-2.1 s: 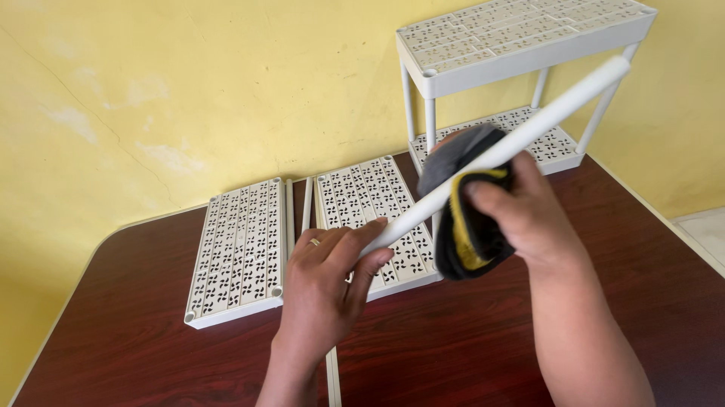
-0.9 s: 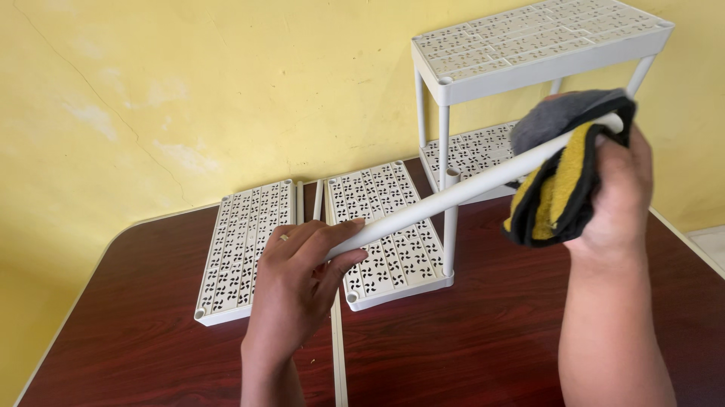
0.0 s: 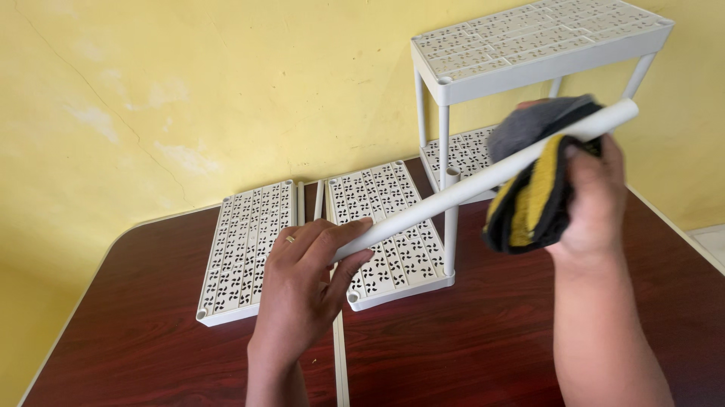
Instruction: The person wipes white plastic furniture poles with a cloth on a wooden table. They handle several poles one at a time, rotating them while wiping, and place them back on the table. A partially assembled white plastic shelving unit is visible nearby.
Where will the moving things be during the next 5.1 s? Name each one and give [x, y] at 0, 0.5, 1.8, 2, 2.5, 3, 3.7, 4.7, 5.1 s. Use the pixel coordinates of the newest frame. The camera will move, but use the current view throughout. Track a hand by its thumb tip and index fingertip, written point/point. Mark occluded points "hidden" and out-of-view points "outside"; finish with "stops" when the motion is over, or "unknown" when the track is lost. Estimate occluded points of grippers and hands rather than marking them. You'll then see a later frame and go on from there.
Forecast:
white plastic pole: [481, 182] [492, 173] [464, 181] [450, 178] [439, 181] [473, 173] [466, 179] [471, 186] [474, 192]
grey and yellow cloth: [538, 181] [518, 187] [550, 127] [542, 125] [480, 158] [434, 216] [429, 221] [403, 240] [422, 235]
left hand: [372, 255]/[365, 226] [361, 244]/[357, 227] [375, 267]/[365, 246] [364, 263]/[353, 240] [358, 256]/[351, 235] [375, 253]/[366, 236] [381, 251]/[370, 229] [373, 259]/[367, 245] [381, 260]/[373, 239]
right hand: [569, 147]/[539, 117] [535, 161]/[514, 131] [522, 129]/[547, 93] [505, 142]/[537, 94] [456, 177]/[469, 117] [401, 221]/[409, 185] [398, 219]/[403, 192] [383, 303]/[358, 234] [392, 221]/[392, 201]

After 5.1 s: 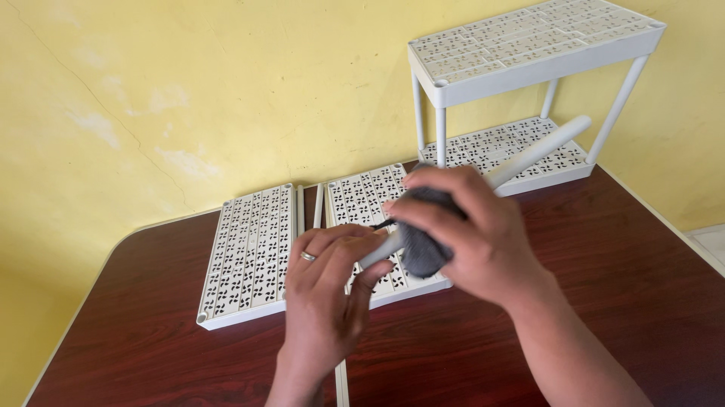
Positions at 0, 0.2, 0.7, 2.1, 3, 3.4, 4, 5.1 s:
white plastic pole: [476, 192] [448, 199] [464, 193] [452, 191] [464, 168] [496, 230] [422, 194] [454, 198]
grey and yellow cloth: [424, 235] [517, 171] [497, 186] [475, 188] [469, 245] [526, 265] [450, 213] [424, 230]
left hand: [383, 260]/[376, 238] [348, 262]/[342, 244] [369, 257]/[354, 241] [372, 254]/[368, 233] [430, 289]/[393, 241] [396, 260]/[383, 251] [379, 241]/[367, 222] [400, 263]/[385, 240]
right hand: [394, 221]/[394, 201] [483, 150]/[493, 139] [464, 162]/[475, 149] [456, 180]/[454, 162] [433, 256]/[441, 241] [533, 234]/[556, 197] [417, 196]/[423, 163] [400, 224]/[395, 212]

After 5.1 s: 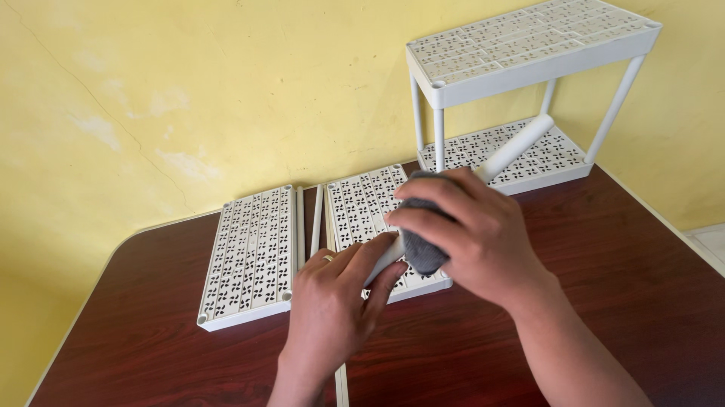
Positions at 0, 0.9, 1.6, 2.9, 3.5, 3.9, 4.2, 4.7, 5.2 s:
white plastic pole: [453, 200] [443, 213] [443, 213] [454, 202] [424, 226] [433, 217] [430, 222] [438, 217] [425, 223]
grey and yellow cloth: [424, 232] [495, 189] [439, 227] [442, 215] [448, 222] [462, 208] [450, 216] [490, 194] [449, 225]
left hand: [399, 265]/[384, 242] [378, 272]/[371, 255] [385, 267]/[383, 244] [402, 264]/[390, 236] [386, 268]/[378, 246] [389, 266]/[377, 246] [403, 263]/[392, 242] [389, 267]/[380, 248] [385, 266]/[376, 249]
right hand: [399, 225]/[395, 214] [458, 171]/[465, 161] [406, 208]/[407, 203] [410, 202]/[414, 193] [410, 205]/[414, 197] [419, 203]/[423, 190] [418, 203]/[418, 193] [451, 185]/[455, 174] [409, 212]/[412, 200]

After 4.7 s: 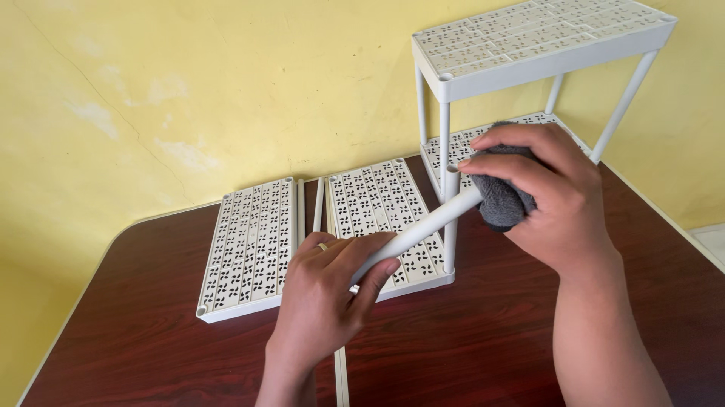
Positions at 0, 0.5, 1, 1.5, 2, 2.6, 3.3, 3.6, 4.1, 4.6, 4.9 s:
white plastic pole: [447, 213] [433, 218] [456, 205] [448, 210] [460, 199] [450, 208] [462, 197] [453, 202] [434, 204] [390, 189] [378, 180]
grey and yellow cloth: [501, 190] [458, 221] [443, 226] [500, 186] [411, 242] [499, 185] [431, 236] [424, 234] [521, 170] [495, 174] [496, 175]
left hand: [397, 262]/[387, 243] [393, 261]/[384, 244] [404, 258]/[395, 237] [384, 265]/[379, 245] [390, 259]/[384, 239] [389, 262]/[382, 245] [409, 269]/[394, 243] [395, 258]/[386, 241] [366, 257]/[358, 239] [340, 213]/[325, 203] [315, 204]/[305, 186]
right hand: [460, 180]/[465, 169] [417, 207]/[421, 195] [416, 213]/[416, 205] [475, 174]/[475, 163] [400, 239]/[388, 223] [471, 179]/[471, 160] [402, 231]/[401, 218] [398, 229]/[395, 213] [499, 151]/[494, 135] [475, 170]/[462, 144] [479, 170]/[463, 147]

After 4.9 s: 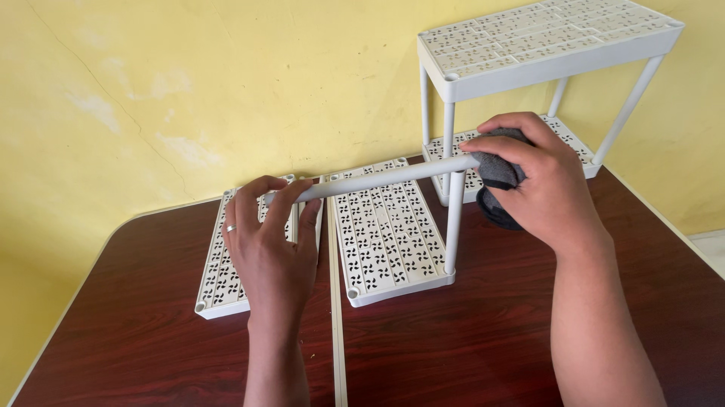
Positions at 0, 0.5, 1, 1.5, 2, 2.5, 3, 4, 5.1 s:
white plastic pole: [379, 179] [387, 180] [390, 179] [396, 205] [376, 242] [327, 268] [270, 285] [266, 276] [305, 255]
grey and yellow cloth: [498, 175] [505, 180] [504, 182] [499, 193] [429, 235] [360, 253] [313, 231] hidden [319, 223]
left hand: [316, 202]/[305, 184] [307, 207]/[298, 180] [306, 208]/[298, 185] [334, 234]/[331, 220] [362, 276]/[362, 273] [356, 275]/[353, 276] [263, 196]/[264, 183] [302, 200]/[315, 189] [339, 245]/[349, 231]
right hand: [481, 171]/[465, 147] [477, 177]/[472, 149] [474, 180]/[468, 148] [461, 192]/[456, 169] [388, 229]/[391, 202] [342, 257]/[330, 228] [297, 231]/[289, 206] [300, 216]/[305, 206] [303, 208]/[302, 197]

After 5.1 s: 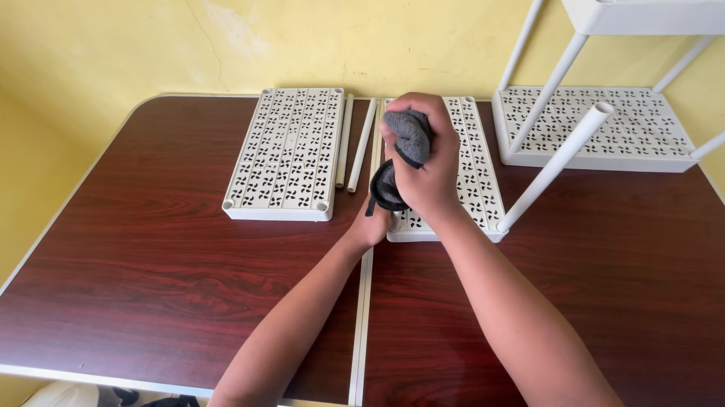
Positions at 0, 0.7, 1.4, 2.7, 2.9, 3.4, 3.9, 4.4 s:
white plastic pole: [397, 187] [410, 168] [409, 174] [424, 185] stops
grey and yellow cloth: [402, 153] [422, 156] [446, 195] [446, 207] [456, 212] [690, 187] [653, 173] [645, 173]
white plastic pole: [362, 145] [362, 145] [362, 145] [379, 104] [382, 14] [664, 102] [573, 87] [557, 98]
left hand: [392, 184]/[402, 171] [386, 195]/[400, 203] [425, 188]/[412, 208] [356, 144]/[353, 132] [336, 84]/[336, 66] [456, 129]/[463, 104] [395, 116]/[395, 79] [394, 132]/[385, 96]
right hand: [386, 130]/[393, 115] [416, 135]/[398, 119] [428, 179]/[431, 168] [431, 198]/[433, 191] [447, 193]/[445, 186] [698, 107]/outside [670, 96]/[677, 72] [648, 105]/[647, 79]

